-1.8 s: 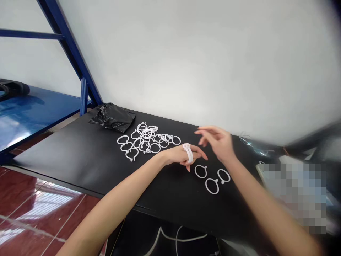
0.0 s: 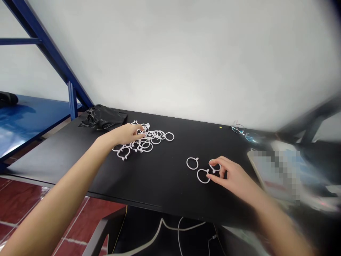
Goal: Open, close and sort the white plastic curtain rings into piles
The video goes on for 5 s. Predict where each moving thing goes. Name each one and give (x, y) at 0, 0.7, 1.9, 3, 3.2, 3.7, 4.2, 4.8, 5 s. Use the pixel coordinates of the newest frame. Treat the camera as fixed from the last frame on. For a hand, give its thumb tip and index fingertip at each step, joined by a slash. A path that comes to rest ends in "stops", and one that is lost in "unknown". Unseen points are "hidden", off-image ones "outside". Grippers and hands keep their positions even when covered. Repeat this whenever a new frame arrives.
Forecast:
white plastic curtain ring: (192, 164) (190, 147) (190, 154) (186, 148) (189, 151) (191, 154) (188, 161) (192, 151) (193, 140)
white plastic curtain ring: (203, 176) (203, 176) hidden (193, 149) (196, 152) (194, 154) (190, 160) (198, 148) (198, 138)
white plastic curtain ring: (215, 166) (210, 154) (194, 155) (190, 148) (193, 151) (193, 154) (189, 160) (196, 149) (196, 139)
left hand: (146, 135)/(143, 133) (191, 152)/(188, 155) (195, 149)/(195, 158) (197, 152)/(196, 160) (199, 159)/(198, 168) (192, 152)/(192, 153) (186, 161)/(192, 157) (190, 160)/(192, 147) (151, 135)/(152, 132)
right hand: (209, 174)/(210, 168) (210, 159)/(209, 154) (193, 151)/(191, 151) (193, 151)/(193, 155) (192, 151)/(192, 158) (188, 165)/(192, 160) (186, 159)/(188, 172) (200, 148)/(199, 161) (196, 137)/(192, 146)

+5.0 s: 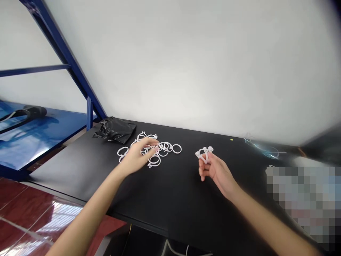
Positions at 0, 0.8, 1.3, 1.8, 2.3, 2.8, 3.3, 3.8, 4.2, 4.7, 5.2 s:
pile of white curtain rings: (152, 149) (154, 155) (182, 170) (190, 175) stops
white plastic curtain ring: hidden hidden hidden hidden (192, 163) (192, 162) (193, 160) (195, 156) (193, 156) (195, 161) (203, 158)
left hand: (157, 149)/(158, 144) (161, 138)/(162, 134) (194, 141)/(196, 141) (176, 148)/(176, 146) (187, 169)/(188, 165) (194, 171)/(195, 154) (191, 170)/(190, 157) (188, 156)/(183, 164) (189, 159)/(187, 168) (186, 154)/(189, 165) (189, 166)/(186, 168)
right hand: (204, 152)/(200, 161) (159, 168)/(166, 145) (186, 162)/(194, 146) (206, 154)/(205, 154) (195, 163)/(195, 163) (197, 161)/(196, 162) (200, 156)/(202, 157) (204, 154)/(206, 154) (201, 155)/(203, 153) (193, 163)/(195, 161) (199, 158)/(198, 154)

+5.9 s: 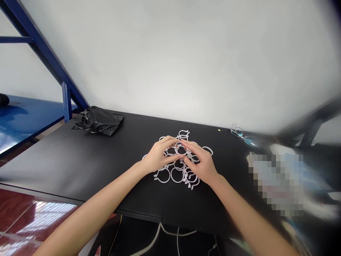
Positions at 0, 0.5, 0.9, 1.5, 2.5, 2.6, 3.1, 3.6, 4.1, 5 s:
white plastic curtain ring: (181, 149) (177, 145) (164, 141) (141, 132) stops
white plastic curtain ring: hidden hidden hidden hidden (182, 152) (182, 152) (182, 146) (181, 149) (178, 151) (144, 134)
left hand: (183, 156)/(184, 142) (179, 151)/(178, 144) (173, 144)/(170, 136) (160, 137)/(159, 134) (180, 153)/(180, 151) (181, 154)/(181, 149) (183, 155)/(183, 147) (183, 158)/(186, 146) (181, 160)/(186, 149) (146, 139)/(149, 130)
right hand: (184, 155)/(181, 143) (187, 152)/(185, 150) (187, 151)/(188, 143) (191, 147)/(191, 145) (180, 158)/(179, 148) (180, 158)/(179, 149) (183, 152)/(182, 151) (185, 152)/(183, 146) (185, 151)/(183, 149) (191, 146)/(191, 142)

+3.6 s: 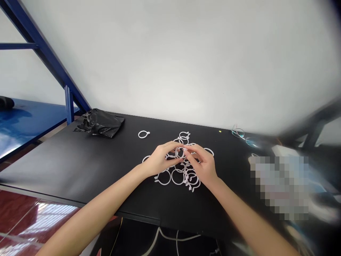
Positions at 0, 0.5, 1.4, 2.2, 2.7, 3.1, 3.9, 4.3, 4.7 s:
white plastic curtain ring: (181, 152) (179, 154) (145, 136) (145, 139) stops
white plastic curtain ring: hidden hidden (162, 149) (171, 144) (176, 146) (176, 143) (181, 148) (178, 151) (177, 151)
left hand: (183, 160)/(187, 148) (182, 163)/(186, 151) (147, 141)/(149, 132) (174, 147)/(174, 138) (176, 145)/(180, 139) (174, 143)/(174, 140) (177, 147)/(176, 152) (178, 152)/(178, 150) (177, 153)/(178, 148)
right hand: (186, 154)/(183, 148) (185, 153)/(184, 152) (191, 148)/(191, 144) (188, 151)/(187, 149) (184, 155)/(180, 151) (190, 150)/(187, 148) (189, 151)/(187, 147) (185, 153)/(185, 152) (184, 153)/(184, 151)

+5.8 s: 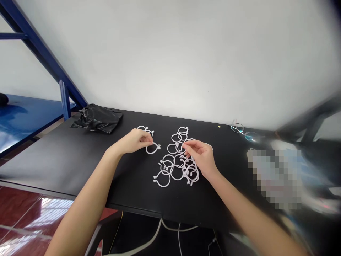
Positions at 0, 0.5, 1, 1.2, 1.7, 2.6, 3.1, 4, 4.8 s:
white plastic curtain ring: (152, 148) (173, 153) (176, 149) (175, 144) (151, 135) (150, 139) (150, 139) (150, 139) hidden
white plastic curtain ring: (166, 166) (166, 166) (166, 166) (166, 166) (166, 166) (165, 152) (175, 142) (175, 150) (151, 135)
left hand: (155, 145)/(153, 146) (175, 149)/(176, 151) (175, 146)/(175, 157) (171, 141)/(171, 148) (156, 132)/(154, 133) (170, 150)/(172, 148) (181, 148)/(171, 149) (177, 148)/(173, 155) (158, 134)/(151, 137)
right hand: (184, 146)/(183, 144) (180, 152)/(177, 149) (178, 154)/(175, 155) (182, 150)/(179, 144) (184, 147)/(183, 145) (182, 151)/(181, 148) (183, 145)/(183, 147) (176, 156)/(175, 154) (165, 167)/(161, 167)

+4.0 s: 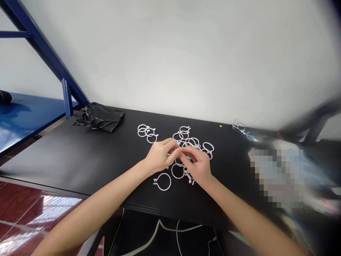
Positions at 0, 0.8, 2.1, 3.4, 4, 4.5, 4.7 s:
white plastic curtain ring: (177, 149) (152, 134) (147, 140) stops
white plastic curtain ring: hidden (166, 158) (163, 138) (153, 139) hidden hidden hidden
white plastic curtain ring: (164, 182) (164, 182) (164, 182) (175, 150) (153, 137) hidden hidden
left hand: (179, 147)/(175, 154) (159, 133)/(152, 136) (166, 141)/(172, 133) (179, 158)/(182, 147) (157, 141)/(157, 134) (173, 140)/(173, 144) (173, 145)/(177, 148)
right hand: (178, 155)/(176, 153) (167, 166)/(163, 165) (169, 175)/(169, 159) (181, 152)/(176, 148) (170, 165)/(168, 157) (171, 164)/(165, 154) (182, 153)/(179, 145)

